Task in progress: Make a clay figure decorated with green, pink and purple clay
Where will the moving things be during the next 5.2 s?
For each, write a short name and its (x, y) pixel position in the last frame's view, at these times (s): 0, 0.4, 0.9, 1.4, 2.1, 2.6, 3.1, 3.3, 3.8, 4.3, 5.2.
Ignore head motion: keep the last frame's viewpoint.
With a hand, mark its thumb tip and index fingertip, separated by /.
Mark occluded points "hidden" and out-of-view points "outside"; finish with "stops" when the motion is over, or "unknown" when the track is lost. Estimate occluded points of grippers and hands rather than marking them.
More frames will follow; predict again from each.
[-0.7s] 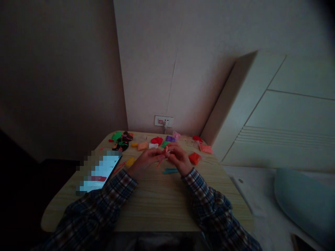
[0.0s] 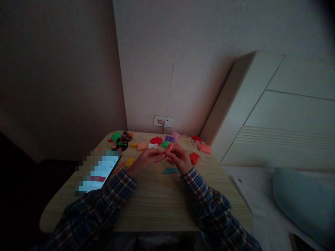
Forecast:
right hand: (167, 152)/(166, 155) (166, 153)/(166, 154) (167, 152)/(167, 153) (167, 152)/(167, 154) (166, 153)/(166, 154) (166, 153)/(166, 154) (167, 152)/(166, 153) (166, 153)/(166, 155) (166, 153)/(165, 154) (166, 153)/(166, 155) (160, 158)/(162, 160)

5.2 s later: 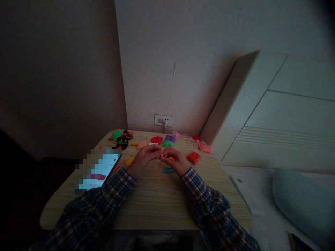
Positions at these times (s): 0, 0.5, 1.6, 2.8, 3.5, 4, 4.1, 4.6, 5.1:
right hand: (160, 158)/(162, 159) (159, 158)/(161, 160) (167, 151)/(168, 154) (166, 151)/(166, 153) (163, 153)/(164, 154) (160, 156)/(162, 157) (160, 156)/(162, 156) (161, 155)/(162, 156) (165, 152)/(165, 151)

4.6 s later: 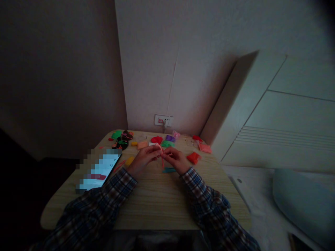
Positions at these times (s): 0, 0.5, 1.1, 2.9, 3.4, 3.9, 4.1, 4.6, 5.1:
thin pink clay strip: (162, 153) (163, 157) (171, 147) (172, 148) (172, 148) (173, 147) (178, 145) (177, 149) (173, 165)
black clay figure with green top: (120, 140) (120, 140) (120, 140) hidden (119, 141) (120, 136) (140, 144) (152, 162) (154, 162)
right hand: (161, 155)/(162, 156) (165, 152)/(165, 151) (170, 147)/(171, 147) (170, 149)/(170, 150) (170, 148)/(171, 149) (171, 148)/(171, 149) (174, 146)/(175, 147) (173, 150)/(173, 151) (170, 170)/(170, 171)

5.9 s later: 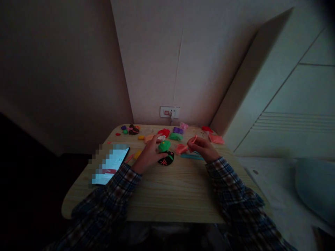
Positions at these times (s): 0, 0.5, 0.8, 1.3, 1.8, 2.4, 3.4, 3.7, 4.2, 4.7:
thin pink clay strip: (190, 143) (179, 149) (174, 148) (170, 150) (174, 150) (178, 148) (181, 149) stops
left hand: (168, 154)/(163, 135) (175, 158)/(174, 151) (170, 153)/(170, 152) (166, 154)/(167, 152) (171, 155)/(170, 153) (174, 152)/(173, 149) (177, 152)/(176, 153) stops
right hand: (188, 144)/(189, 146) (178, 151)/(180, 151) (175, 150)/(176, 150) (169, 151)/(172, 152) (172, 151)/(175, 151) (178, 150)/(178, 149) (180, 152)/(180, 151) stops

